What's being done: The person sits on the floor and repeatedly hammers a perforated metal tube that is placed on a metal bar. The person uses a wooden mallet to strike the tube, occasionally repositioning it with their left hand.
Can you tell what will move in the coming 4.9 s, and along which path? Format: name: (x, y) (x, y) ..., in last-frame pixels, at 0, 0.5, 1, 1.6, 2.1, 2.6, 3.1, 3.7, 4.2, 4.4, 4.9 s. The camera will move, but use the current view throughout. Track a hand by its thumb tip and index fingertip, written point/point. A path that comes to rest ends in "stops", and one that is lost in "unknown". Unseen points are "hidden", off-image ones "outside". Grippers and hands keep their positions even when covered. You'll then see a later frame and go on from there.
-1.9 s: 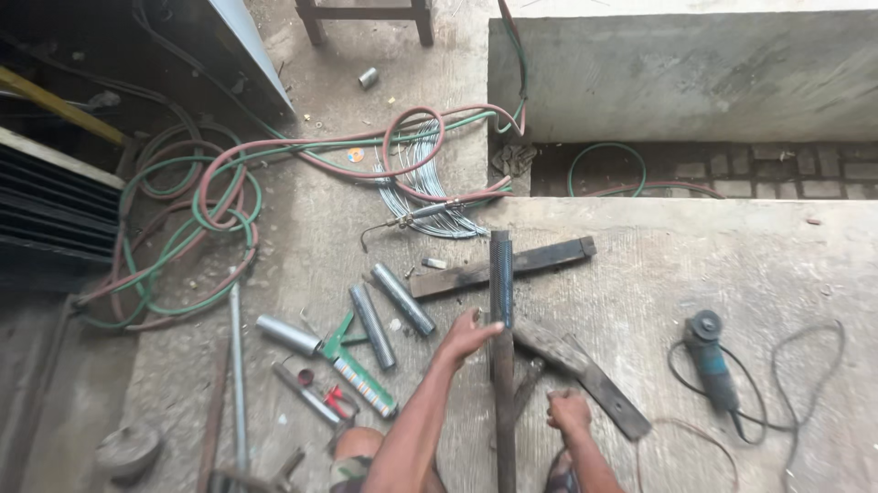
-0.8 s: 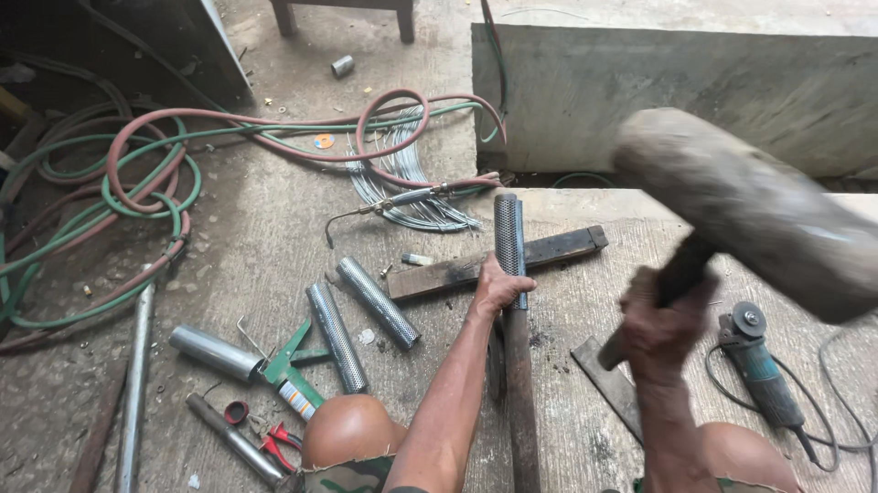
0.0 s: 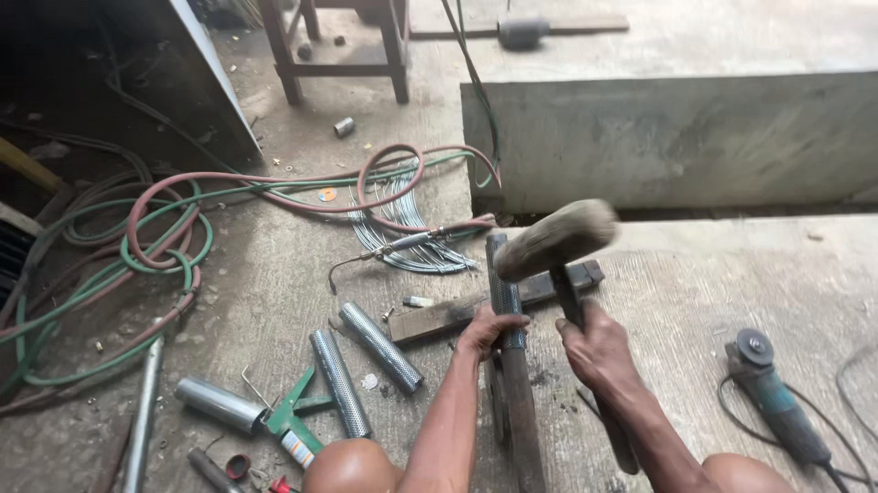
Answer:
wooden mallet: (556, 249) (543, 232) (547, 224) (586, 231) (607, 232) (601, 264) (600, 224) (603, 243) (597, 265) (600, 279) (613, 276)
left hand: (534, 318)/(523, 311) (530, 325)/(517, 323) (525, 323)/(508, 314) (528, 318)/(507, 302) (497, 303)/(511, 310) (497, 304)/(506, 315) (505, 322)/(506, 313) (505, 315)/(503, 302) (500, 326)/(506, 310) (509, 323)/(506, 305) (498, 313)/(504, 304)
right hand: (552, 324)/(563, 316) (548, 298)/(559, 295) (544, 296)/(557, 288) (565, 301)/(573, 301) (580, 303)/(587, 306) (570, 334)/(581, 338) (573, 293)/(579, 298) (565, 308)/(580, 310) (568, 334)/(577, 334) (564, 338)/(576, 341) (576, 336)/(590, 337)

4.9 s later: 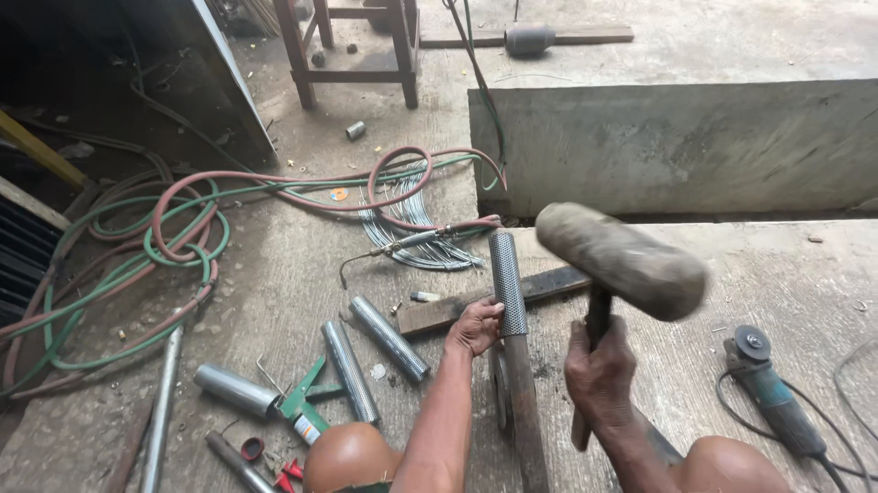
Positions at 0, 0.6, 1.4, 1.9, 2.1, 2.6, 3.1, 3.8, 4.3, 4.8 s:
wooden mallet: (615, 268) (624, 293) (569, 305) (574, 313) (619, 329) (609, 285) (635, 236) (561, 286) (575, 303) (566, 321)
left hand: (504, 306)/(509, 298) (503, 290)/(515, 293) (500, 287)/(508, 298) (505, 291)/(508, 294) (503, 298)/(511, 296) (506, 308)/(511, 305) (512, 301)/(509, 305) (500, 307)/(506, 304) (499, 290)/(514, 293) (503, 287)/(512, 291)
right hand: (578, 325)/(592, 326) (580, 343)/(591, 328) (558, 370)/(560, 374) (566, 380)/(566, 381) (581, 378)/(598, 374) (574, 338)/(584, 342) (590, 290)/(599, 291) (545, 351)/(561, 356) (555, 361)/(567, 366) (560, 383)/(564, 383)

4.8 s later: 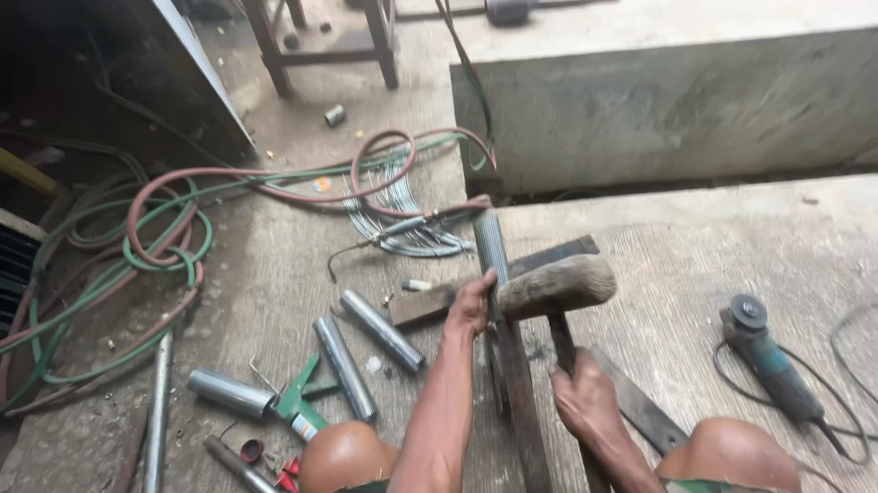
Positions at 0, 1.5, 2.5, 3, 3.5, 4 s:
wooden mallet: (556, 296) (530, 231) (543, 196) (602, 257) (582, 218) (601, 228)
left hand: (492, 264)/(501, 268) (507, 286)/(501, 280) (523, 286)/(496, 280) (490, 278)/(499, 271) stops
right hand: (552, 358)/(557, 358) (535, 292)/(542, 292) (532, 258)/(543, 258) (566, 315)/(572, 318) (551, 282)/(553, 274) (566, 293)/(575, 297)

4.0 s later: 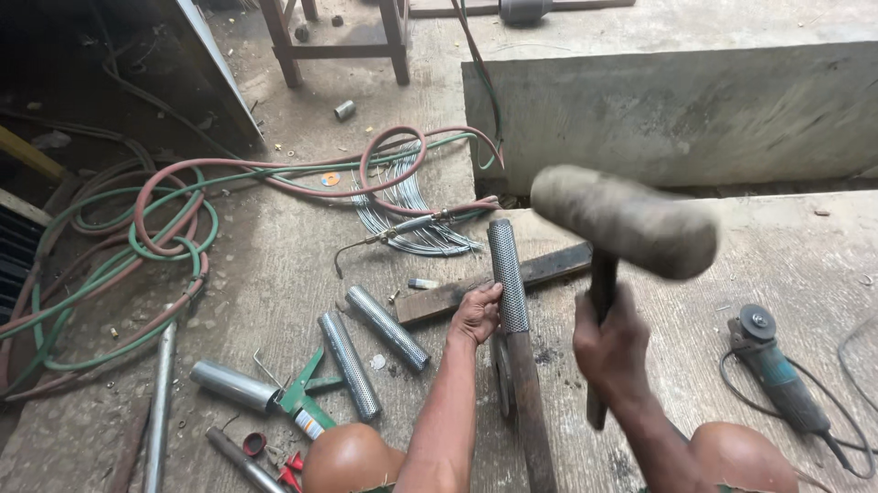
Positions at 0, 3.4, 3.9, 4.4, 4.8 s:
wooden mallet: (617, 233) hidden (615, 293) (670, 299) (667, 297)
perforated metal tube: (508, 278) (375, 349) stops
perforated metal tube: hidden outside outside outside (322, 237)
left hand: (500, 285)/(506, 280) outside outside outside (346, 229)/(339, 233)

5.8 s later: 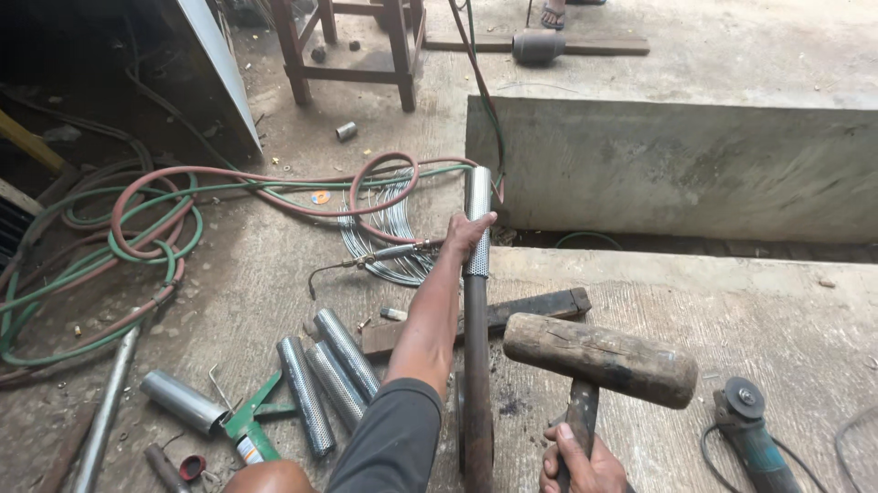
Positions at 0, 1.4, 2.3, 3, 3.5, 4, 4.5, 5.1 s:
wooden mallet: (597, 366) (571, 394) (523, 301) (596, 286) (538, 296) (563, 268) (611, 316) (534, 327)
perforated metal tube: (477, 222) (479, 331) (482, 322) (483, 326) stops
left hand: (493, 214)/(482, 220) (462, 307)/(494, 325) (492, 371)/(481, 344) (481, 353)/(480, 345) (483, 360)/(481, 352) (502, 379)/(483, 350) (495, 374)/(478, 350) (495, 367)/(484, 350)
right hand: (564, 426)/(548, 436) (542, 459)/(532, 468) (504, 370)/(525, 372) (561, 345)/(551, 363) (520, 353)/(525, 377) (523, 319)/(521, 333) (556, 357)/(551, 379) (524, 381)/(531, 391)

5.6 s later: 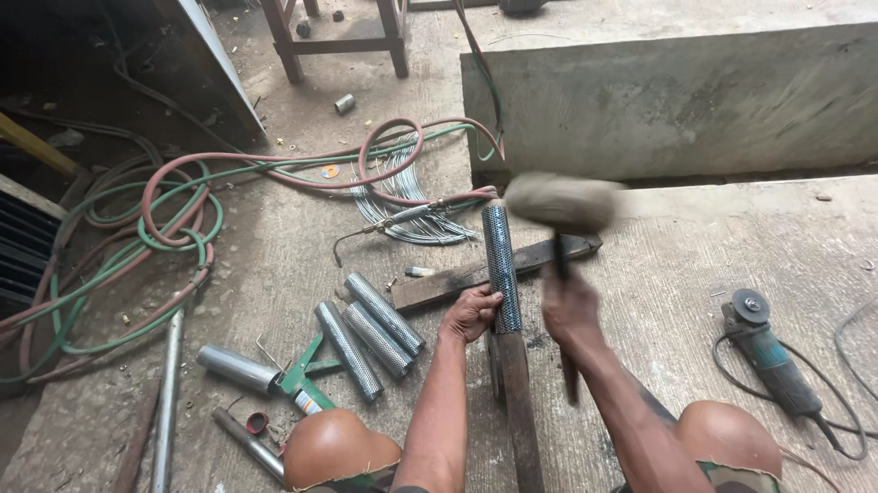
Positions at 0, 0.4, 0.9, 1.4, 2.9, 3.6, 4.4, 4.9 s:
wooden mallet: (560, 212) (703, 170) (615, 229) (570, 232) (545, 318) (557, 300) (680, 226) (629, 186)
left hand: (502, 294)/(505, 286) (525, 314)/(505, 293) (520, 305)/(506, 291) (515, 294)/(500, 278) (490, 235)/(491, 247) (485, 241)/(497, 262) (476, 258)/(504, 273) (478, 259)/(505, 275)
right hand: (538, 276)/(541, 286) (634, 236)/(613, 249) (594, 278)/(575, 297) (558, 285)/(552, 307) (540, 371)/(543, 374) (556, 347)/(553, 347) (607, 277)/(586, 285) (578, 244)/(566, 263)

